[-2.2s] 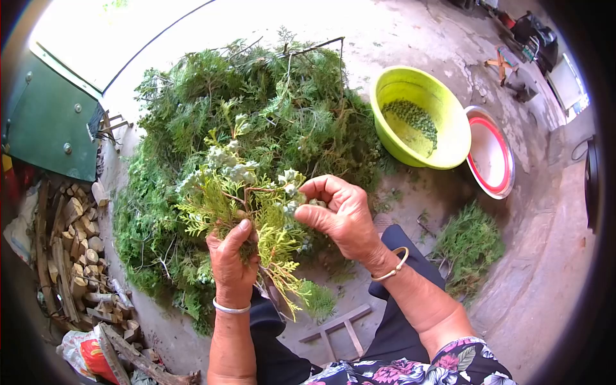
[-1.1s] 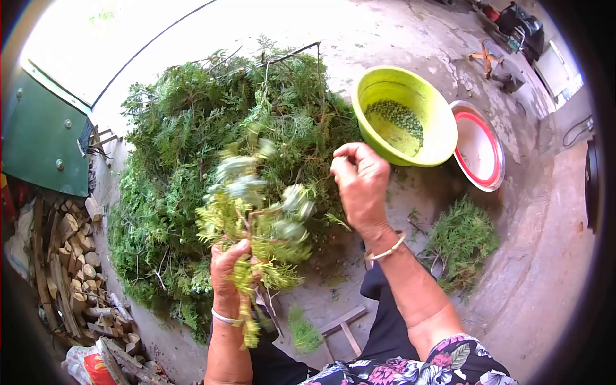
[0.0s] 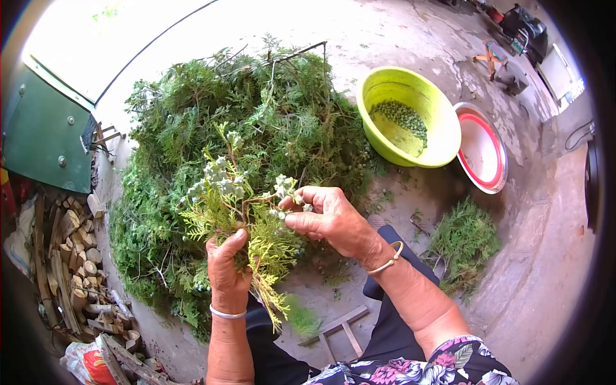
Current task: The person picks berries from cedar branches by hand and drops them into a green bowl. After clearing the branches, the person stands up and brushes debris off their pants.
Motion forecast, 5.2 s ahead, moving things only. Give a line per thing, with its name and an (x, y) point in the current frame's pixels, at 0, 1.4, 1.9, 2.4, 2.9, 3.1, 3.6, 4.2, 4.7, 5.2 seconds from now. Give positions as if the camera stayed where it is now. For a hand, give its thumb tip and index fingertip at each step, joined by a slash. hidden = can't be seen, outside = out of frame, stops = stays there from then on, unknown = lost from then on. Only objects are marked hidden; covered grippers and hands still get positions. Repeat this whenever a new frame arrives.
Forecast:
cedar branch with berries: (245, 219) (203, 222) (233, 222) (252, 225) (257, 223) (259, 223) (246, 221) (249, 224) (262, 225) (233, 222)
handful of cedar berries: (308, 207) (332, 237) (324, 223) hidden hidden hidden (332, 208) (323, 230) (327, 218) (330, 207)
left hand: (242, 234)/(239, 222) (194, 217)/(200, 216) (225, 230)/(230, 217) (255, 233)/(253, 230) (260, 231)/(257, 231) (260, 233)/(257, 232) (245, 228)/(242, 229) (250, 231)/(247, 233) (263, 240)/(257, 242) (232, 228)/(228, 226)
right hand: (287, 219)/(284, 212) (321, 232)/(318, 243) (308, 208)/(300, 212) (290, 217)/(287, 227) (291, 221)/(294, 234) (294, 213)/(296, 222) (318, 184)/(319, 203) (294, 216)/(303, 230) (317, 183)/(320, 191) (316, 176)/(312, 195)

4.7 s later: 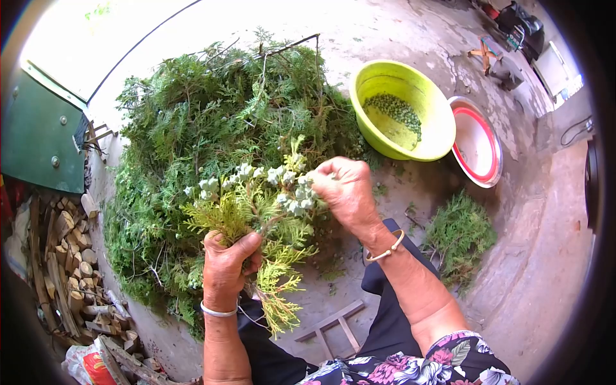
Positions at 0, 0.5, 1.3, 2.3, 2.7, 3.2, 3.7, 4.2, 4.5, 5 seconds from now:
cedar branch with berries: (254, 221) (224, 219) (233, 214) (213, 214) (236, 214) (241, 213) (213, 215) (205, 211) (202, 211) (207, 206)
handful of cedar berries: (320, 213) (323, 201) (320, 211) (341, 185) (319, 191) (310, 196) (358, 178) (339, 182) (328, 206) (405, 112)
left hand: (255, 237)/(249, 238) (224, 225)/(220, 223) (233, 221)/(230, 222) (215, 218)/(213, 219) (236, 219)/(234, 222) (242, 220)/(239, 223) (206, 219)/(210, 216) (193, 214)/(199, 212) (200, 218)/(199, 210) (198, 213)/(202, 212)
right hand: (310, 177)/(313, 185) (308, 169)/(305, 189) (304, 183)/(298, 195) (335, 157)/(329, 168) (295, 191)/(295, 185) (295, 196)/(295, 196) (348, 150)/(336, 154) (344, 151)/(326, 163) (325, 175)/(318, 188) (487, 107)/(449, 110)

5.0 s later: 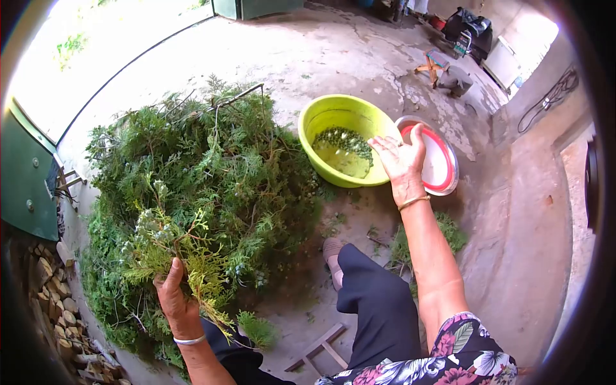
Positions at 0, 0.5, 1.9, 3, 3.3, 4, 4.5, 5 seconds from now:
cedar branch with berries: (178, 252) (191, 252) (226, 258) (234, 262) (230, 265) (210, 259) (212, 260) (214, 264)
handful of cedar berries: hidden hidden hidden hidden hidden (268, 217) (303, 197) (288, 212)
left hand: (171, 258)/(174, 258) (193, 259)/(193, 261) (240, 264)/(243, 268) (245, 274)/(244, 278) (232, 279)/(232, 285) (215, 266)/(217, 268) (216, 270)/(215, 270) (219, 275)/(216, 272)
right hand: (423, 126)/(389, 136) (387, 122)/(391, 121) (233, 241)/(252, 203) (278, 186)/(280, 200) (302, 161)/(304, 170) (245, 218)/(245, 222) (294, 178)/(292, 177) (274, 184)/(270, 198)

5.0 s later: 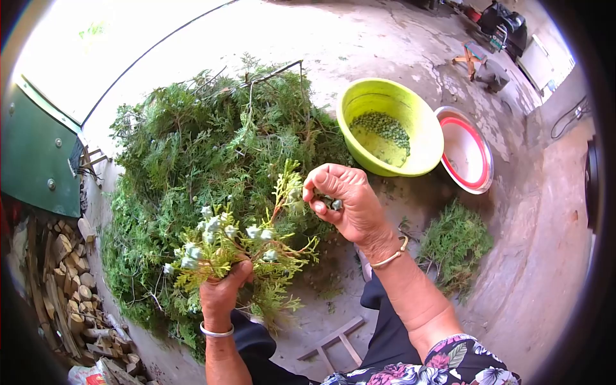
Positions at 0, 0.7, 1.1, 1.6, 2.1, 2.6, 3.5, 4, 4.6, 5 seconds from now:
handful of cedar berries: (331, 202) (324, 210) (331, 189) (324, 202) (318, 210) hidden hidden (321, 188) (293, 215) (309, 206)
right hand: (317, 169)/(311, 185) (306, 178)/(304, 194) (301, 187)/(306, 190) (311, 171)/(312, 188) (297, 191)/(297, 193) (335, 157)/(334, 161) (298, 194)/(298, 195) (319, 169)/(313, 168) (281, 223)/(283, 212) (283, 215)/(287, 217)

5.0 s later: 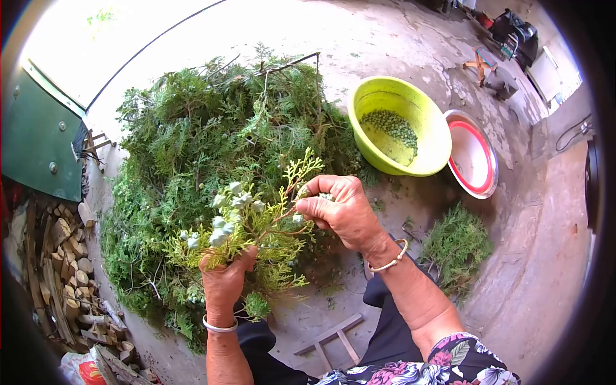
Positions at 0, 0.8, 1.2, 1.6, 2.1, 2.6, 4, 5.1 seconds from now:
handful of cedar berries: (326, 197) (321, 197) (309, 211) (352, 191) (303, 221) (310, 218) hidden hidden
left hand: (251, 249)/(249, 251) (244, 251)/(240, 244) (242, 252)/(240, 248) (245, 247)/(244, 249) (248, 242)/(248, 249) (249, 243)/(248, 249) (258, 255)/(246, 240) (243, 249)/(236, 241)
right hand: (299, 205)/(302, 207) (292, 203)/(298, 198) (293, 219)/(297, 211) (337, 159)/(338, 163) (280, 222)/(283, 203) (298, 195)/(295, 207) (478, 106)/(461, 116) (286, 215)/(274, 231)

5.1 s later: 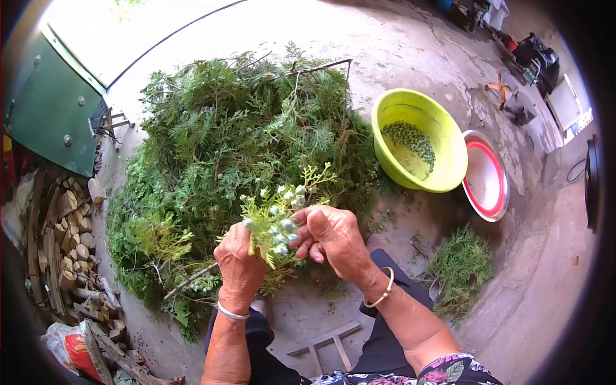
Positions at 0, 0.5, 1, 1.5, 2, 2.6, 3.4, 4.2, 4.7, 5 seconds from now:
cedar branch with berries: (256, 236) (258, 243) (268, 243) (272, 247) (268, 238) (259, 245) (246, 249) (261, 238) stops
handful of cedar berries: hidden hidden hidden (372, 178) (356, 190) hidden hidden (342, 217) (329, 213) (324, 212)
left hand: (258, 243)/(253, 234) (258, 245)/(255, 239) (279, 250)/(269, 241) (266, 256)/(261, 254) (264, 235)/(251, 251) (257, 257)/(260, 245) (265, 256)/(258, 248) (262, 238)/(251, 246) (270, 243)/(256, 247) (268, 242)/(257, 241)
right hand: (312, 212)/(295, 228) (280, 229)/(290, 230) (302, 197)/(314, 207) (377, 149)/(377, 170) (371, 153)/(342, 167) (280, 225)/(291, 234) (288, 242)/(293, 239) (334, 187)/(326, 201) (309, 204)/(317, 205) (302, 208)/(306, 209)

